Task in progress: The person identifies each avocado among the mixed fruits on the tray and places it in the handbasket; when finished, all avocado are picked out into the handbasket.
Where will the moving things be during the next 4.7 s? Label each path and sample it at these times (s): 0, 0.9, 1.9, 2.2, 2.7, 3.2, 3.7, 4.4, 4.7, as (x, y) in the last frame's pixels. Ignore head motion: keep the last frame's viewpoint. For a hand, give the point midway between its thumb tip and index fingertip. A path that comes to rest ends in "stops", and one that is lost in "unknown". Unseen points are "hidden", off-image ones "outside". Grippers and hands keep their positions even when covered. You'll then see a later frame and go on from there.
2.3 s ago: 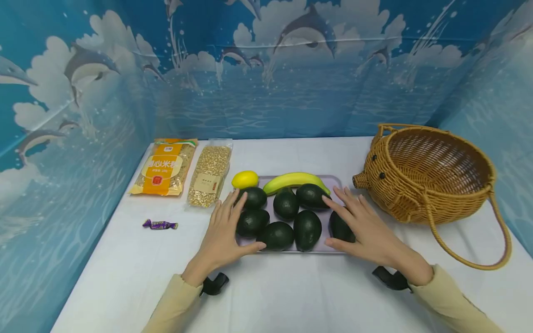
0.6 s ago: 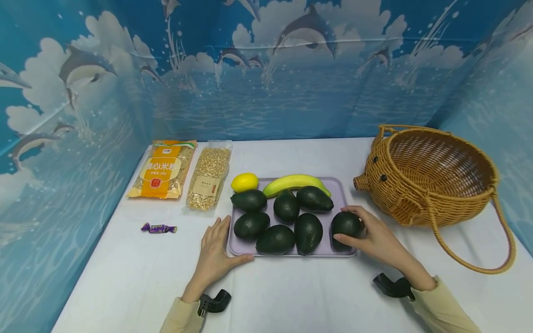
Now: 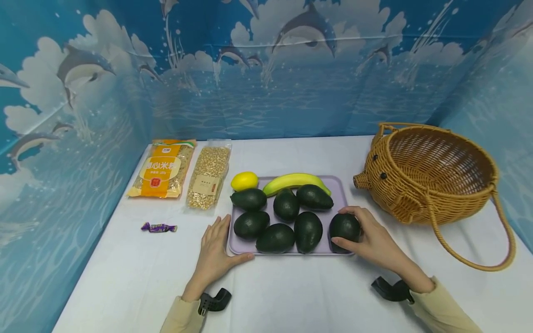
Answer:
dark green avocado: (345, 231) (361, 212) (410, 175) (433, 163) (460, 150) (457, 149) (449, 152) (437, 157) (402, 161)
right hand: (346, 227) (363, 208) (416, 172) (437, 159) (467, 141) (464, 137) (451, 139) (441, 143) (442, 149)

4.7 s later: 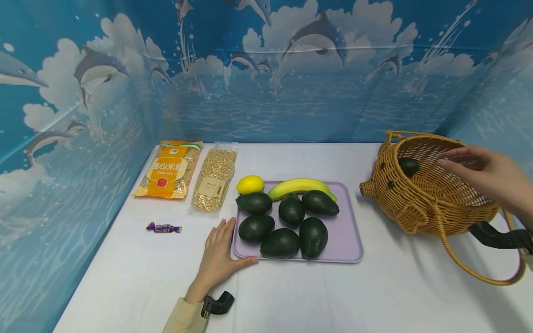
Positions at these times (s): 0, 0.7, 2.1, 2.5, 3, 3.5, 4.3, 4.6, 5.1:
dark green avocado: (313, 238) (313, 238) (313, 237) (313, 237) (315, 237) (318, 238) (330, 228) (335, 221) (345, 212)
right hand: (451, 160) (395, 195) (319, 226) (316, 226) (318, 227) (323, 230) (337, 218) (344, 213) (355, 203)

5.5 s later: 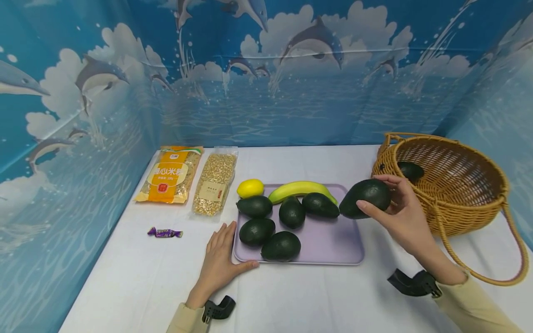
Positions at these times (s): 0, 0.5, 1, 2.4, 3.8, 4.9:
dark green avocado: (366, 199) (396, 182) (429, 172) (451, 163) hidden hidden
right hand: (377, 191) (408, 176) (442, 164) (460, 152) (423, 175) (335, 191)

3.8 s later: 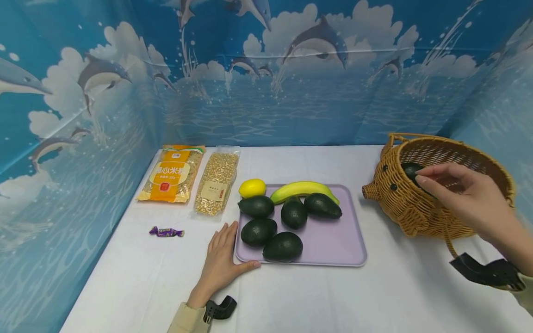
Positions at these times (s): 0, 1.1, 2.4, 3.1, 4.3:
dark green avocado: (322, 206) (322, 206) (322, 206) (326, 211) (333, 219)
right hand: (427, 178) (338, 192) (321, 203) (326, 208) (332, 215)

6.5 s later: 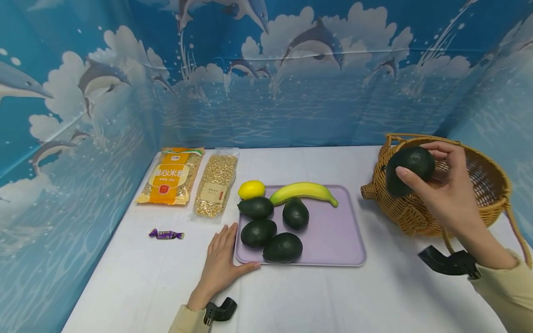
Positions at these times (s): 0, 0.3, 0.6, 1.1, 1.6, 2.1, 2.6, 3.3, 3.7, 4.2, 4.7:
dark green avocado: (410, 170) (436, 162) (468, 156) (476, 158) (469, 165) (458, 171) hidden hidden hidden hidden hidden
right hand: (420, 160) (451, 150) (481, 141) (490, 143) (479, 148) (464, 153) (466, 161) (408, 186) (366, 195) (325, 197) (305, 202)

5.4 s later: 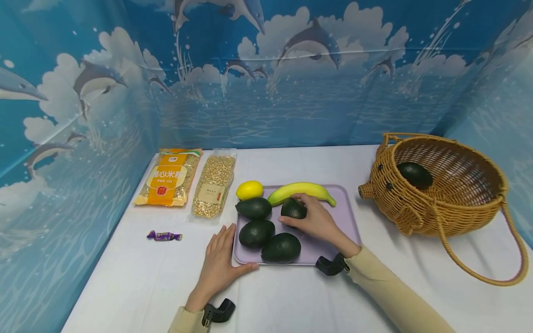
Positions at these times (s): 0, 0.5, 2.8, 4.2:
dark green avocado: (294, 212) (296, 213) (319, 215) (348, 189)
right hand: (295, 208) (295, 210) (321, 212) (353, 188)

